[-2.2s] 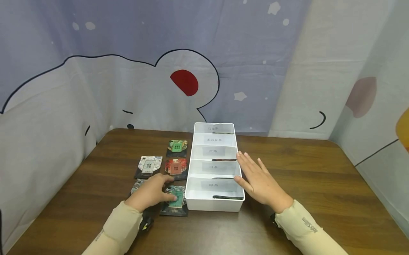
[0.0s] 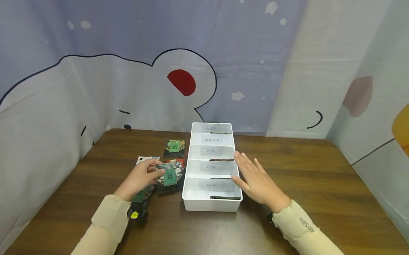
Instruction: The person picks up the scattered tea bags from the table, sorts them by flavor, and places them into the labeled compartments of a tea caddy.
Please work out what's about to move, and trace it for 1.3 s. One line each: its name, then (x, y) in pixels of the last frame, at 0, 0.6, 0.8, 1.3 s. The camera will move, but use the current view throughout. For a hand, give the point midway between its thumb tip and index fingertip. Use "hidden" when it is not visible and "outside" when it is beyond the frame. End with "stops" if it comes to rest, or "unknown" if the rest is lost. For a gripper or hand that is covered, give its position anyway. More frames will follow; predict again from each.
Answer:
teal-label floral tea bag: (170, 176) (170, 158) (171, 153) hidden
left hand: (164, 168) (162, 151) (164, 146) unknown

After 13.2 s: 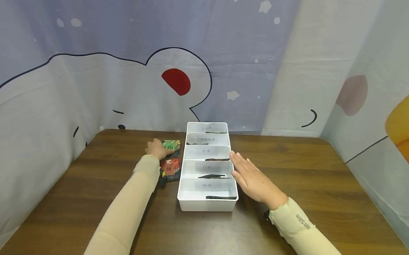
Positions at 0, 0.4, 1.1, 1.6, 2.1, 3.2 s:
light green and yellow tea bag: (171, 148) (170, 148) (172, 141) (169, 135) (169, 130) hidden
left hand: (164, 146) (163, 149) (160, 140) (160, 136) (159, 132) unknown

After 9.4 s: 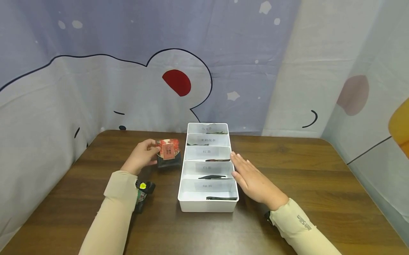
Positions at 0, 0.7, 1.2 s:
red and black tea bag: (168, 152) (168, 137) hidden
left hand: (159, 147) (158, 134) unknown

